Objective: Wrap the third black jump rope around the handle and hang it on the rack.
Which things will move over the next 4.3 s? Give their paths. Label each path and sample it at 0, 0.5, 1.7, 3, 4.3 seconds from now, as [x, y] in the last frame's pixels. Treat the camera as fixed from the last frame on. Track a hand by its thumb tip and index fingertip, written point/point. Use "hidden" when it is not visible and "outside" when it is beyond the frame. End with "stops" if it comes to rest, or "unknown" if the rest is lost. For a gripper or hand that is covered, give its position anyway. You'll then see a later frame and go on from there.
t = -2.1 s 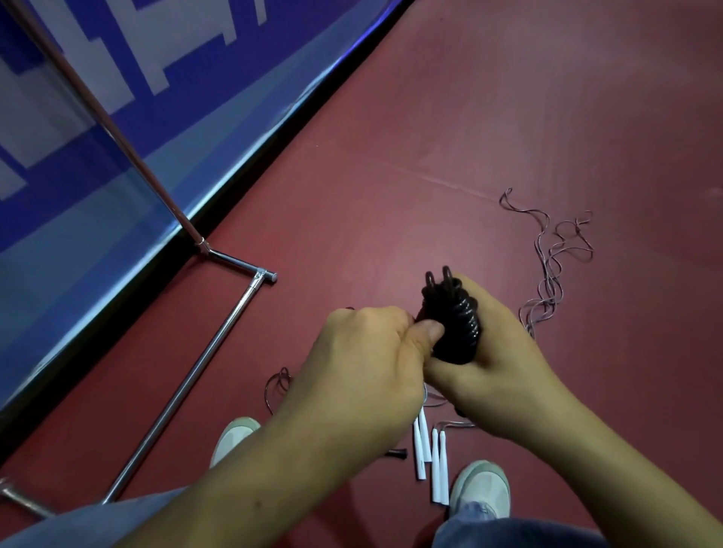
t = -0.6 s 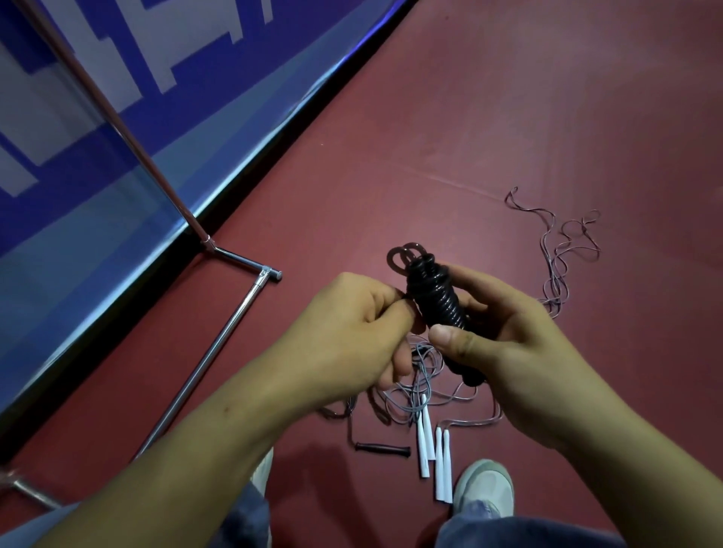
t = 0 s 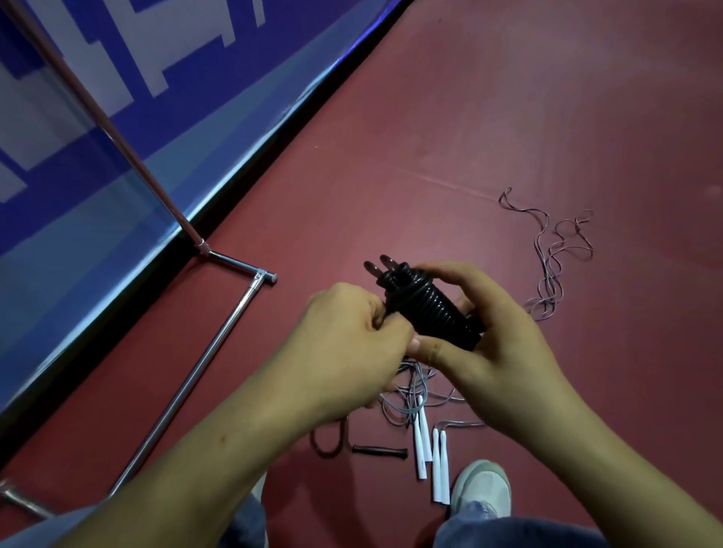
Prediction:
black jump rope: [429, 308] [423, 310] [441, 322] [420, 401] [457, 358]
left hand: [400, 319]/[385, 356] [440, 310]/[392, 344] [414, 333]/[408, 369] [451, 383]/[464, 297] [408, 280]/[419, 310]
right hand: [399, 342]/[413, 269] [389, 362]/[403, 291] [419, 347]/[406, 311] [388, 419]/[402, 432] [442, 333]/[463, 320]

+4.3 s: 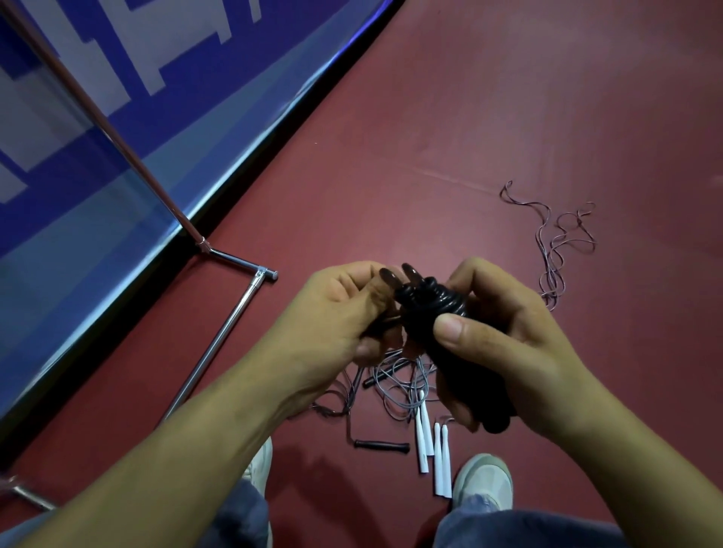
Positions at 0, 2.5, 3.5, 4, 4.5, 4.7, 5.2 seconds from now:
black jump rope: [450, 350] [432, 341] [436, 332] [432, 325] [371, 320] [301, 247] hidden
left hand: [400, 273]/[412, 304] [379, 280]/[378, 274] [352, 252]/[351, 226] [349, 231]/[360, 208] [321, 208]/[320, 188] [236, 127]/[244, 107] unknown
right hand: [433, 326]/[456, 312] [413, 297]/[383, 325] [430, 279]/[390, 316] [416, 276]/[375, 306] [339, 288]/[333, 275] [243, 237]/[258, 191] unknown

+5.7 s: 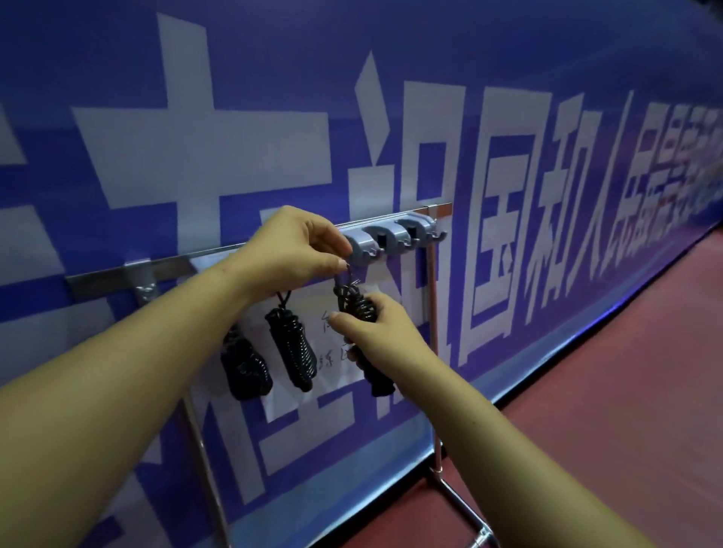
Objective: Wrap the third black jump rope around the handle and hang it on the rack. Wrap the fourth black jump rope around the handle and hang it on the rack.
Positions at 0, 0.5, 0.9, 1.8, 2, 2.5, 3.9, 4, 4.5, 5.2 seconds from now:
black jump rope: [363, 325] [350, 316] [333, 317] hidden hidden hidden hidden hidden hidden hidden
left hand: [346, 266]/[351, 252] [333, 257]/[334, 258] [339, 256]/[343, 262] outside outside outside outside outside outside outside
right hand: [330, 312]/[342, 310] [326, 302]/[335, 302] [346, 328]/[367, 305] outside outside outside outside outside outside outside

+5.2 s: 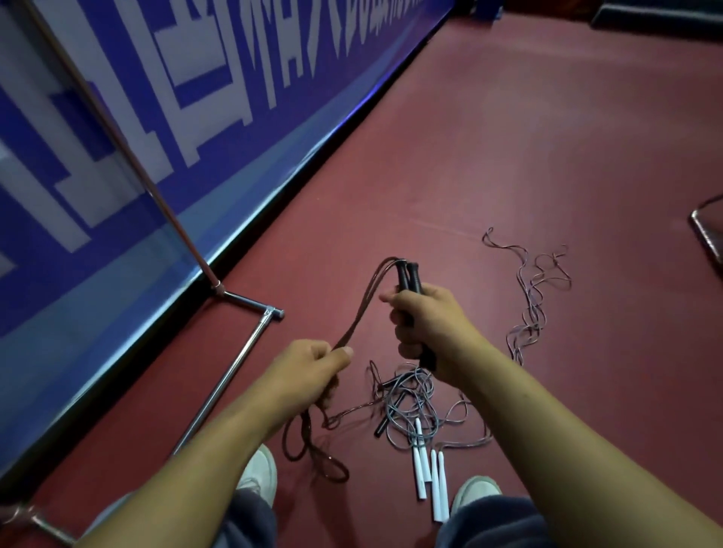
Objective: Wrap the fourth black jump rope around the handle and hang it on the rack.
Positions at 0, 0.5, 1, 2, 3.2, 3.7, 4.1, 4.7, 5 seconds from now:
black jump rope: [409, 305] [436, 291] [413, 300] [416, 302] [434, 295] [434, 284] [443, 265] [440, 288] [465, 282]
left hand: [352, 350]/[334, 377] [401, 309]/[409, 335] [372, 322]/[384, 333] [414, 336]/[406, 316] [399, 315]/[390, 336] [425, 309]/[421, 324] [406, 312]/[397, 337] [394, 306]/[395, 327] [381, 356]/[356, 385]
right hand: [383, 300]/[385, 296] [397, 285]/[408, 282] [384, 296]/[383, 302] [406, 265]/[404, 272] [421, 252]/[426, 260] [421, 250]/[423, 261] [417, 251]/[418, 258] [416, 238]/[433, 247] [440, 228]/[455, 234]

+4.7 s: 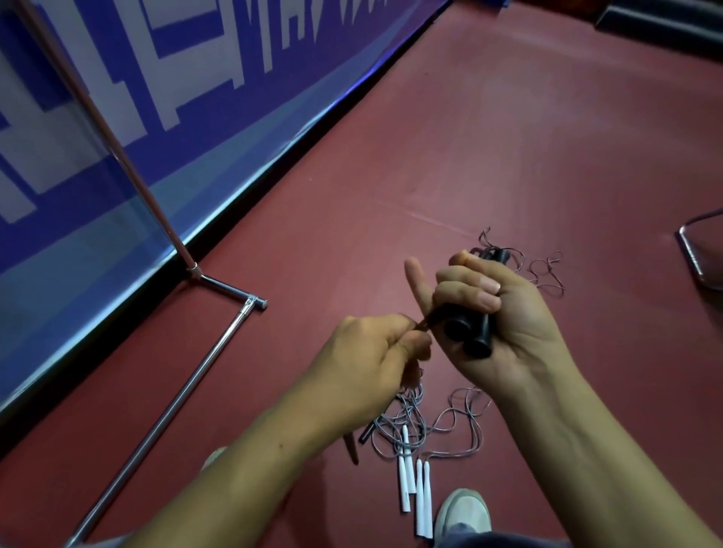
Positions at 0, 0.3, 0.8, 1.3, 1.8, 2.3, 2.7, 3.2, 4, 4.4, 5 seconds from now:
black jump rope: [474, 314] [503, 308] [537, 298] [508, 305] [508, 316] [499, 314] [489, 320] [486, 291] [499, 273] [505, 272] [499, 304]
left hand: [417, 333]/[417, 359] [392, 385]/[361, 419] [330, 300]/[310, 346] [471, 392]/[475, 353] [429, 356]/[425, 355] [498, 354]/[481, 293] [506, 344]/[457, 274] [457, 301]/[459, 319] [472, 330]/[480, 343] [490, 361]/[466, 388] [459, 333]/[450, 337]
right hand: [453, 253]/[478, 268] [483, 243]/[506, 255] [515, 253]/[537, 258] [486, 257]/[510, 269] [495, 261]/[529, 278] [483, 260]/[503, 277] [472, 261]/[488, 266] [478, 246]/[498, 268] unknown

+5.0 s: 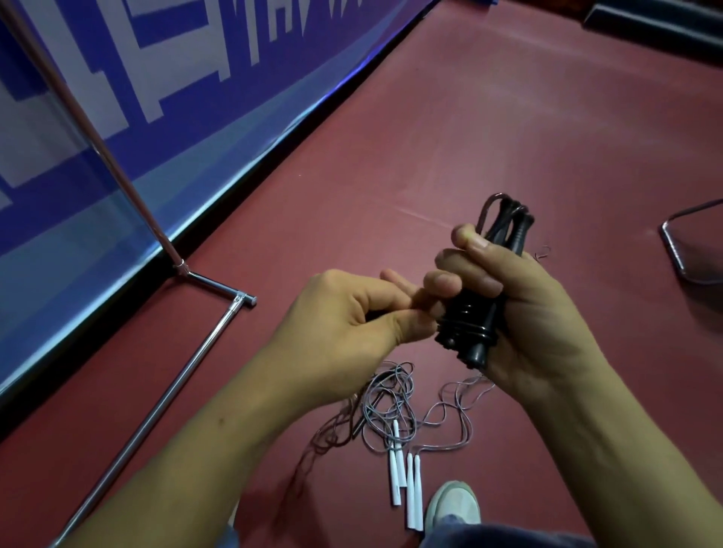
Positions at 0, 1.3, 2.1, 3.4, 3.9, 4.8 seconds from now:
black jump rope: [483, 294] [488, 279] [472, 282] [443, 329] [413, 348] [420, 335]
left hand: [444, 323]/[435, 328] [499, 328]/[472, 372] [455, 330]/[469, 336] [426, 329]/[409, 360] [417, 323]/[403, 343] [403, 302]/[389, 320]
right hand: [459, 237]/[472, 249] [496, 224]/[451, 239] [439, 247]/[429, 256] [402, 301]/[406, 315] [387, 291]/[360, 326] [401, 293]/[410, 305]

